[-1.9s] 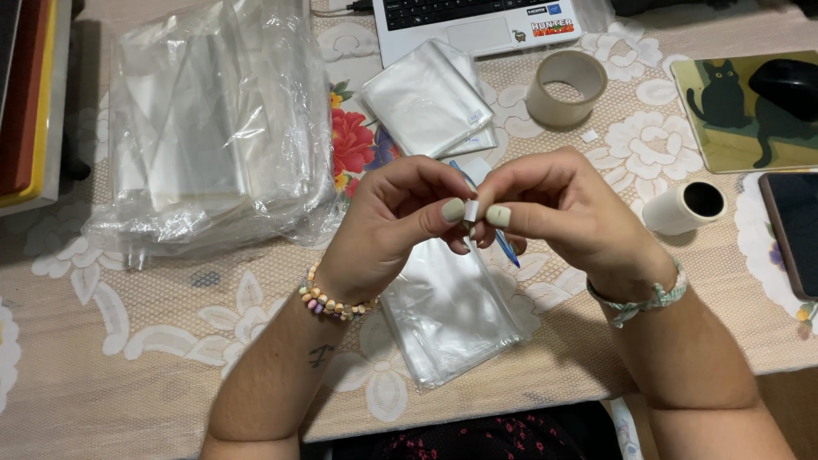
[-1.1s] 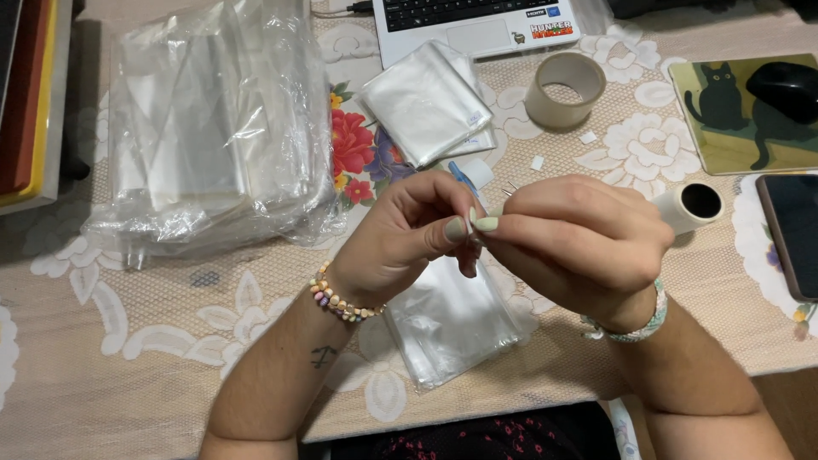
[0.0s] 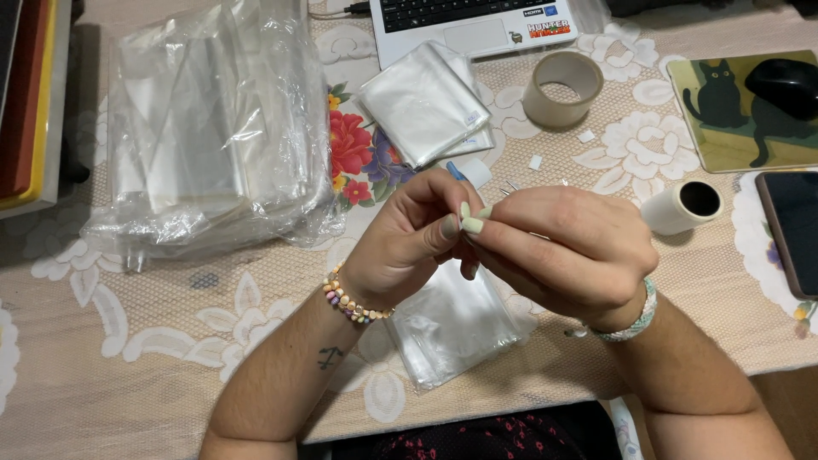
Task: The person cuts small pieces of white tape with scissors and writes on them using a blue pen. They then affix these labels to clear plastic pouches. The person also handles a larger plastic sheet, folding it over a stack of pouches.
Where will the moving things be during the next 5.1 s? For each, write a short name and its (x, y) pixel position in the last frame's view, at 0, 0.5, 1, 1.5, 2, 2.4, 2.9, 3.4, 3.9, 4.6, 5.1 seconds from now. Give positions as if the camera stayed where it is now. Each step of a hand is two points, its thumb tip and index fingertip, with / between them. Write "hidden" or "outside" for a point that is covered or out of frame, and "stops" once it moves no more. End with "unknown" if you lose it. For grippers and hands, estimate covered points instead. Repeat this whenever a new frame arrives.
small white label: (465, 212) (465, 210) (465, 210) (464, 210) (471, 231) (476, 250) (480, 245) (460, 220) (485, 213) (504, 244) (501, 309)
folded bundle of clear pouches: (450, 318) (450, 318) (450, 318) (450, 318) (450, 318) (450, 318) (450, 318) (450, 318) (450, 318) (450, 318) (434, 296)
left hand: (457, 220)/(461, 218) (457, 218)/(460, 216) (457, 222)/(460, 218) (455, 220)/(461, 217) (468, 233)/(474, 214) (475, 245)/(468, 238) (462, 247)/(472, 243) (463, 217)/(455, 214) (470, 225)/(475, 215) (471, 258)/(459, 219) (438, 395)/(453, 357)
right hand: (473, 239)/(470, 226) (474, 238)/(472, 225) (476, 240)/(470, 224) (473, 240)/(470, 224) (466, 254)/(480, 233) (482, 248)/(495, 244) (472, 235)/(486, 236) (548, 172)/(554, 188) (668, 75)/(679, 45) (518, 240)/(529, 247) (517, 318)/(509, 314)

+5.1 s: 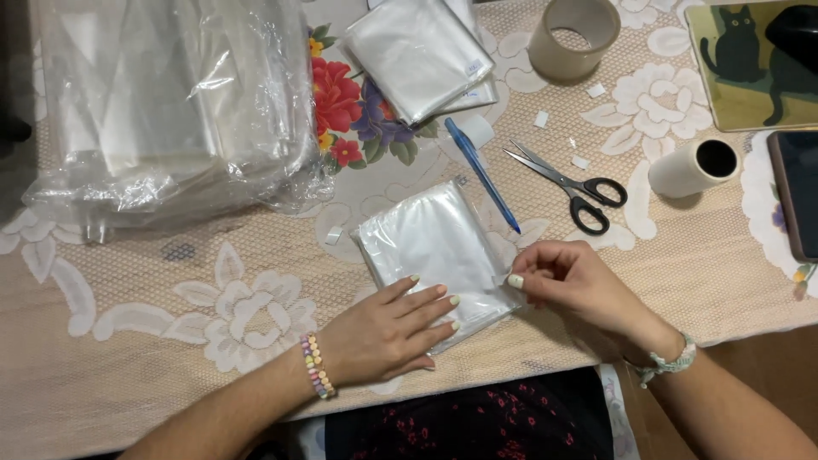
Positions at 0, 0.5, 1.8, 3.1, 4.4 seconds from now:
small white label: (502, 277) (512, 248) (522, 240) (522, 246) hidden
folded bundle of clear pouches: (435, 266) (433, 260) (461, 260) (448, 250) (425, 244)
left hand: (437, 366)/(452, 328) (431, 306)/(435, 258) (428, 307)/(439, 238) (478, 380)/(466, 367) (477, 375)/(488, 298)
right hand: (519, 286)/(511, 282) (512, 268)/(523, 231) (504, 287)/(528, 237) (533, 262)/(530, 246) (500, 215)/(533, 219)

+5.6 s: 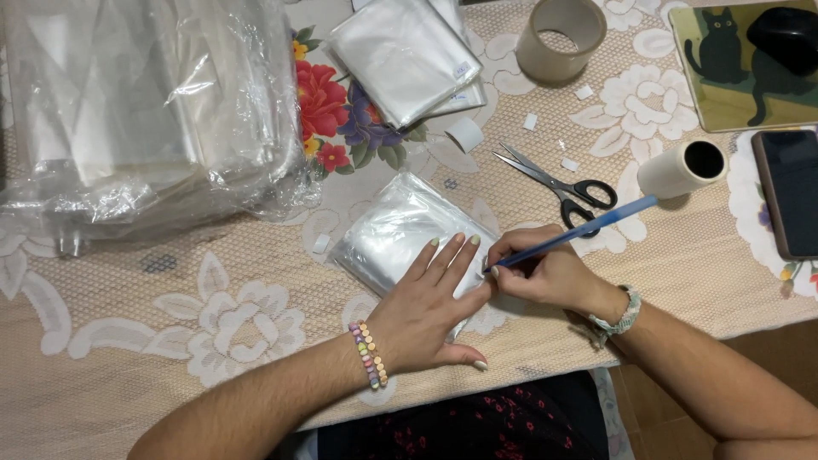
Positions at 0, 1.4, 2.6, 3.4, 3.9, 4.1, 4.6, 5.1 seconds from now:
small white label: hidden hidden (491, 270) hidden hidden hidden hidden (451, 1)
folded bundle of clear pouches: (415, 252) (415, 252) (415, 252) (430, 272) (449, 231) (446, 32) (397, 24) outside
blue pen: (573, 234) (562, 228) (591, 194) (526, 200) stops
left hand: (487, 370)/(492, 286) (486, 370)/(496, 284) (486, 372)/(502, 283) (383, 233)/(361, 245) (368, 179)/(402, 180) (324, 80)/(323, 75) (373, 30)/(360, 25) outside/(389, 43)
right hand: (490, 267)/(488, 262) (491, 268)/(490, 267) (515, 224)/(510, 236) (462, 344)/(465, 292) (507, 270)/(482, 224) (485, 52)/(482, 43) (428, 14)/(439, 28) (362, 54)/(361, 34)

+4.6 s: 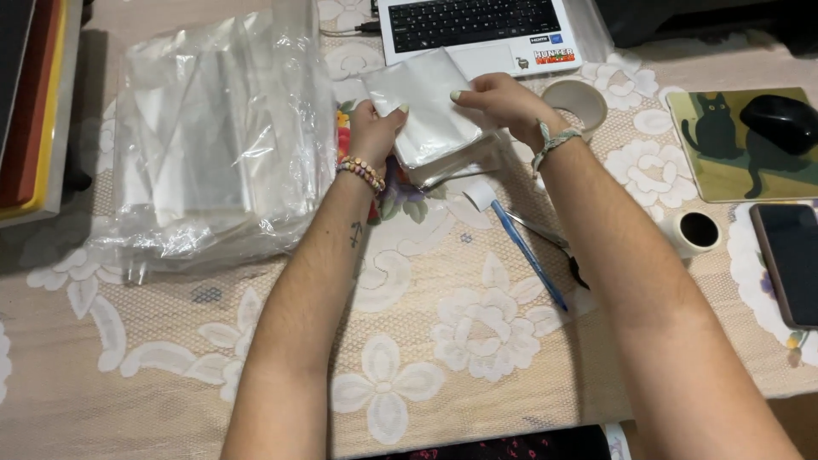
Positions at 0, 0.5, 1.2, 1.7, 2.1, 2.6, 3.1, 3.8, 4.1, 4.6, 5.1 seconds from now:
small white label: hidden (470, 97) hidden hidden hidden hidden (747, 102) (703, 124) stops
folded bundle of clear pouches: (426, 106) (408, 75) (420, 100) (431, 110) (428, 108) (504, 79) (703, 64) (656, 95) stops
folded bundle of clear pouches: (441, 164) (441, 164) (441, 164) (444, 163) (440, 163) (520, 164) (700, 127) (678, 141) (678, 141) hidden hidden
folded bundle of clear pouches: (467, 170) (467, 170) (467, 170) (475, 169) (464, 174) (530, 184) (711, 146) (702, 156) stops
curled piece of white tape: (479, 194) (479, 194) (479, 194) (479, 194) (479, 194) hidden hidden (482, 197) (478, 202) (501, 154) (557, 116)
small white paper scrap: (540, 187) (540, 187) (540, 187) (540, 187) (540, 187) (540, 187) (540, 187) (540, 187) (541, 187) (599, 113) (610, 95)
left hand: (405, 106)/(394, 102) (387, 76)/(419, 126) (406, 104)/(388, 111) (415, 103)/(387, 110) (421, 97)/(378, 93) (507, 80)/(493, 42) (535, 225)/(548, 203) (473, 199)/(488, 173) (474, 203)/(481, 192) (505, 147)/(507, 149) (557, 104)/(590, 82)
right hand: (452, 97)/(461, 107) (396, 133)/(397, 118) (454, 91)/(458, 95) (467, 96)/(479, 121) (445, 114)/(469, 115) (536, 104)/(536, 93) (732, 75)/(748, 78) (579, 175)/(565, 155) (549, 197)/(541, 184) (600, 111)/(595, 107) (618, 91)/(612, 72)

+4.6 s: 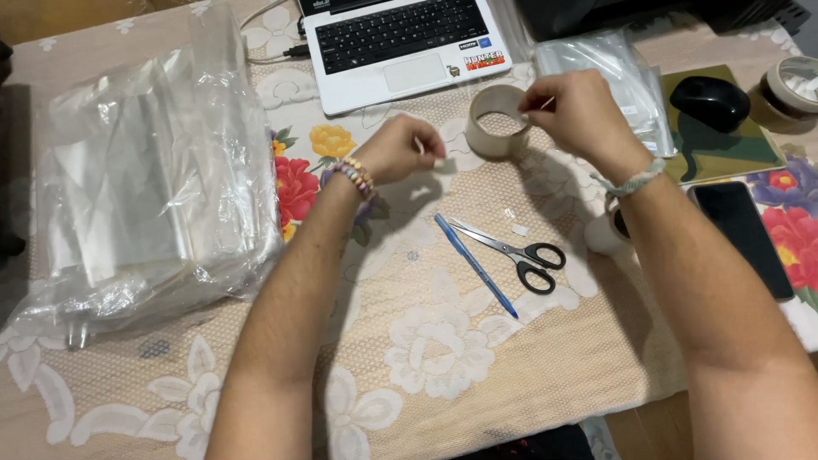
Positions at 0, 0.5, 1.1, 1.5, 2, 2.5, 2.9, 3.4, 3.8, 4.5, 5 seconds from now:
blue pen: (477, 266) (477, 266) (466, 235) (531, 211) (508, 200) stops
black-handled scissors: (515, 253) (515, 253) (544, 254) (566, 258) (547, 246) stops
curled piece of white tape: (444, 165) (496, 119) (488, 121) stops
small white paper scrap: (525, 118) (535, 98) hidden hidden hidden hidden hidden hidden hidden hidden hidden
clear plastic sheet: hidden hidden (159, 172) (159, 172) (126, 185) outside (36, 389) (0, 430) stops
clear plastic sheet: hidden hidden hidden hidden hidden hidden hidden outside (249, 286) (108, 296) outside
stack of large clear pouches: (128, 191) (128, 191) (128, 191) (128, 191) (128, 191) (96, 197) (96, 199) (96, 180) (329, 293) (400, 257) (410, 273)
left hand: (441, 160)/(443, 163) (486, 111)/(514, 87) (340, 334)/(356, 320) (103, 246)/(61, 227) (80, 216)/(78, 222) outside outside outside (242, 339)/(235, 267) (100, 333)/outside outside/(33, 264)
right hand: (525, 116)/(520, 113) (538, 95)/(531, 76) (492, 278)/(476, 247) (472, 267)/(469, 225) (137, 178)/(162, 123) (180, 179)/(172, 178) (141, 204)/(144, 193) (117, 158)/(127, 156) (365, 287)/(351, 277) (423, 263)/(402, 254) (423, 262)/(404, 271)

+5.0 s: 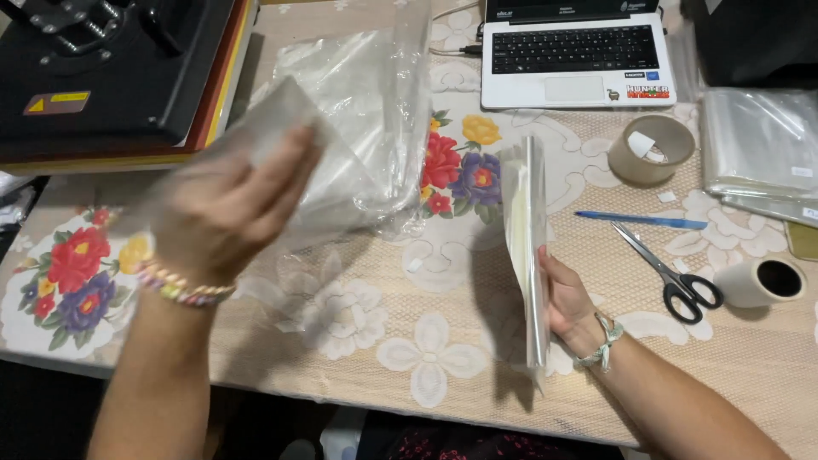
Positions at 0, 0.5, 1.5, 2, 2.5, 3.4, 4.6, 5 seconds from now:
clear plastic sheet: (256, 204) (379, 294) (204, 308) stops
stack of large clear pouches: (527, 256) (542, 254) (534, 251) (501, 255) (480, 250) (489, 268) (479, 267) (481, 265)
left hand: (285, 146)/(333, 135) (400, 246)/(451, 270) (330, 253)/(330, 220) (495, 207)/(530, 214) (495, 208)/(486, 225) (461, 244)/(439, 178) (506, 279)/(496, 231) (505, 281)/(493, 229)
right hand: (541, 251)/(519, 254) (552, 244)/(530, 242) (544, 240)/(523, 238) (523, 228)/(506, 226) (513, 244)/(530, 219) (521, 260)/(551, 253) (521, 210)/(517, 185) (482, 242)/(487, 212)

